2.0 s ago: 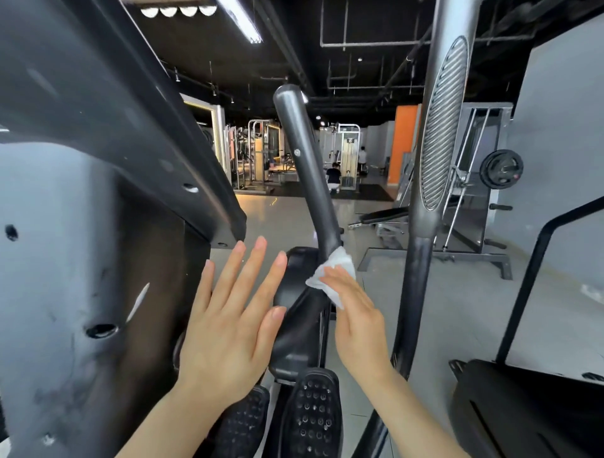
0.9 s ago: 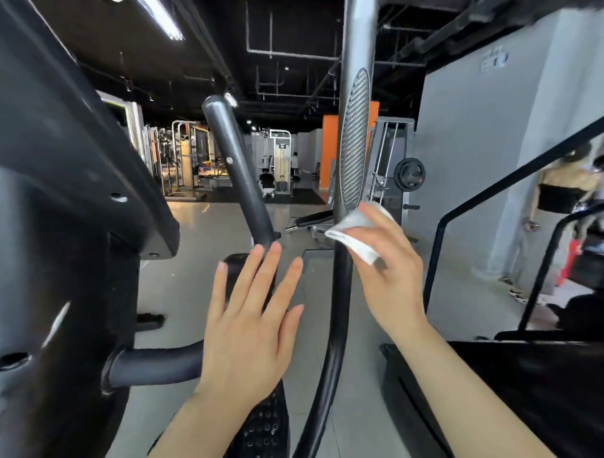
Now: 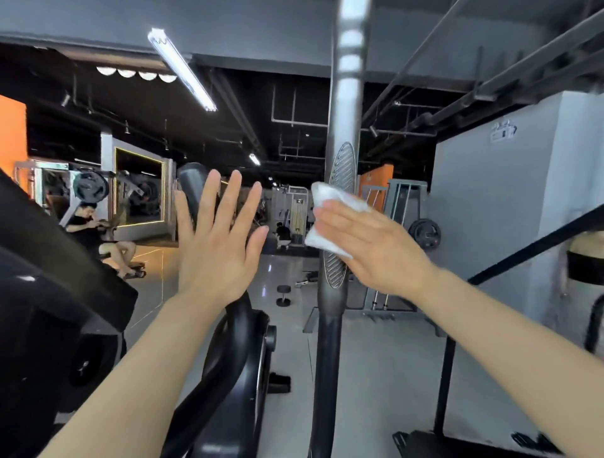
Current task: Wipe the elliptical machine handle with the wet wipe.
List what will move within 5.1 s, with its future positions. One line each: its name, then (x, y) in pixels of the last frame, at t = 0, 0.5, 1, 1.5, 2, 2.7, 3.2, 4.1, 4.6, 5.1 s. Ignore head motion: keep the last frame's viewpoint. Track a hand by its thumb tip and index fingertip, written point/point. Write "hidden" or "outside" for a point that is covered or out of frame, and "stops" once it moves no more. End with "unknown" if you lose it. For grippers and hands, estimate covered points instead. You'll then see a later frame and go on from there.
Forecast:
white wet wipe: (332, 217) (327, 277) outside outside outside outside outside outside outside (317, 412)
left hand: (259, 223)/(250, 181) (275, 325)/(271, 276) outside/(205, 409) outside outside outside outside outside outside outside
right hand: (336, 243)/(319, 223) (350, 289)/(322, 271) outside outside outside/(303, 455) outside outside outside outside (325, 441)/(302, 427)

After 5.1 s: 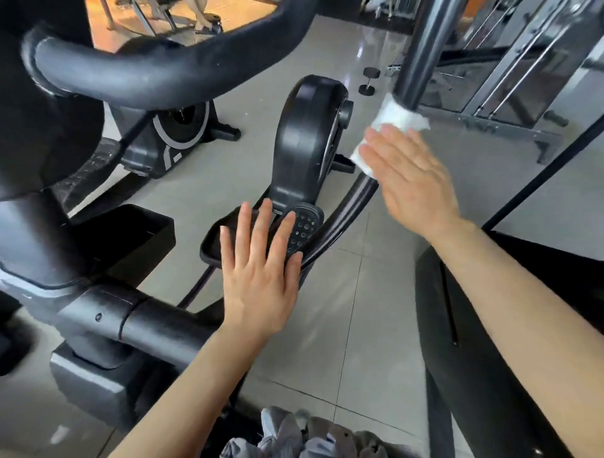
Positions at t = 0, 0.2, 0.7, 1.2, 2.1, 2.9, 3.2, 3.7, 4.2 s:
white wet wipe: (389, 130) (330, 227) (410, 87) outside (373, 166) (347, 209) (372, 170) (230, 278) (327, 218)
left hand: (290, 250)/(281, 215) (293, 250)/(283, 219) (302, 252)/(287, 216) (304, 251)/(289, 218) (294, 247)/(279, 214) (278, 263)/(283, 232) (182, 294)/(189, 268) (166, 291)/(172, 258) (180, 302)/(175, 271)
right hand: (389, 160)/(368, 141) (320, 252)/(311, 233) (419, 115)/(398, 86) (425, 25)/outside (365, 188)/(354, 178) (340, 232)/(327, 212) (370, 193)/(357, 178) (218, 310)/(200, 302) (334, 232)/(321, 231)

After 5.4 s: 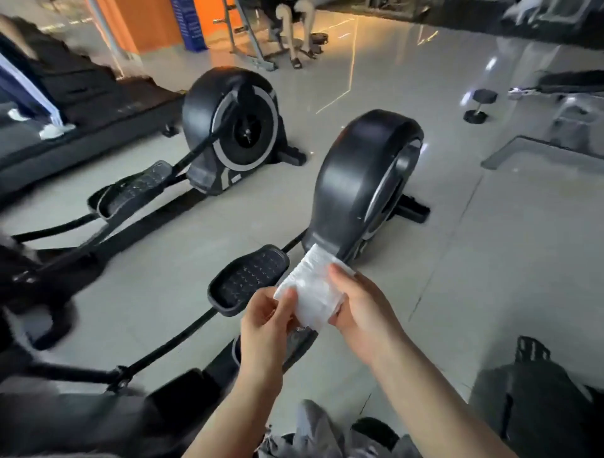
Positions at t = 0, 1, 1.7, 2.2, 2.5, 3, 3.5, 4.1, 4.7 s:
white wet wipe: (313, 285) (11, 163) hidden hidden outside outside outside outside outside
left hand: (298, 288)/(297, 300) outside unknown
right hand: (328, 268)/(310, 268) (25, 157)/outside unknown

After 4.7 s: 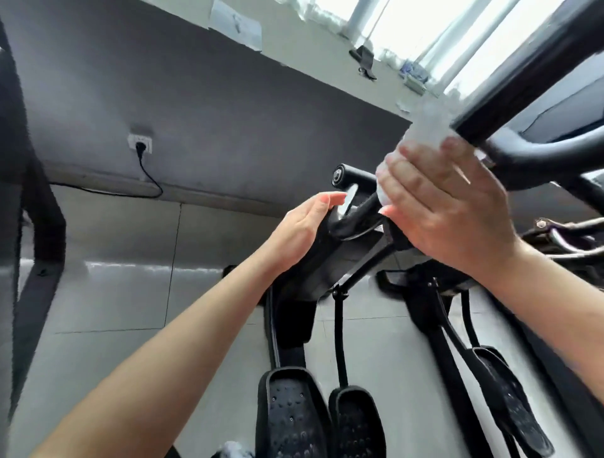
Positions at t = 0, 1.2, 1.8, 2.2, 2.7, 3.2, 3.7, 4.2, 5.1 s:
white wet wipe: (425, 137) (365, 209) (362, 209) (354, 212) (365, 206) (375, 197) (440, 137) (504, 81) (350, 214)
left hand: (324, 196)/(346, 200) (321, 203)/(342, 231) (302, 194)/(340, 197) (308, 207)/(343, 220) (308, 208)/(347, 227) (324, 188)/(365, 219) (338, 153)/(368, 212) (335, 99)/(377, 151) (388, 227)/(378, 200)
right hand: (383, 190)/(386, 164) (346, 221)/(352, 201) (343, 217)/(349, 199) (339, 213)/(334, 209) (346, 212)/(349, 201) (348, 210)/(350, 190) (393, 169)/(396, 142) (460, 111)/(473, 79) (352, 224)/(341, 208)

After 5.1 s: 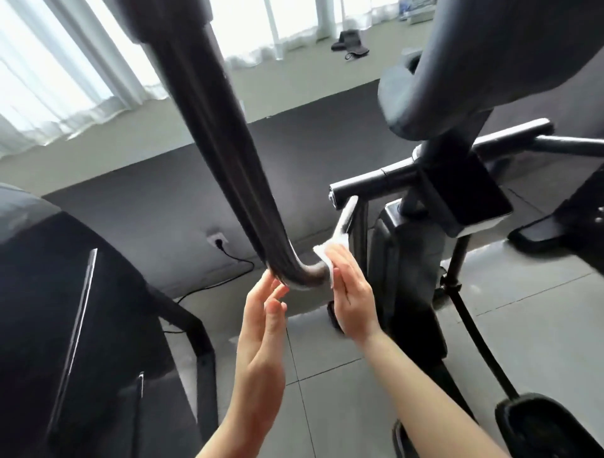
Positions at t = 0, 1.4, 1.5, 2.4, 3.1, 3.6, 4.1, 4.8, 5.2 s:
white wet wipe: (330, 251) (268, 200) (189, 128) outside hidden hidden hidden hidden outside
left hand: (280, 302)/(284, 261) (134, 218)/(183, 175) (50, 188)/(146, 127) unknown
right hand: (333, 263)/(321, 248) (279, 205)/(252, 198) (196, 190)/(167, 155) outside unknown

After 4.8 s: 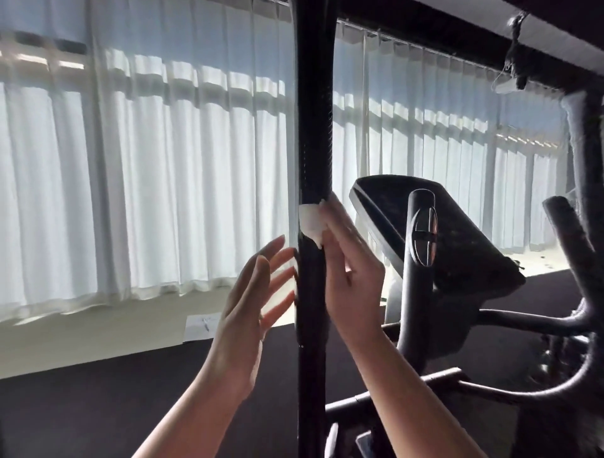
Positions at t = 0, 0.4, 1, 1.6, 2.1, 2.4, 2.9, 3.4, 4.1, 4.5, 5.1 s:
white wet wipe: (313, 223) (316, 309) (315, 259) (326, 69) outside outside (340, 172) (324, 358) (300, 449) outside outside
left hand: (265, 267)/(288, 241) (270, 302)/(291, 273) (277, 295)/(280, 257) (310, 81)/(311, 41) (306, 56)/(329, 28) (332, 55)/(334, 20) (322, 158)/(323, 109) (305, 365)/(304, 327) outside outside outside
right hand: (327, 237)/(327, 205) (327, 319)/(323, 285) (332, 274)/(337, 244) (342, 85)/(331, 56) (357, 13)/outside outside (350, 183)/(349, 154) (343, 369)/(339, 337) outside/(298, 455) outside outside

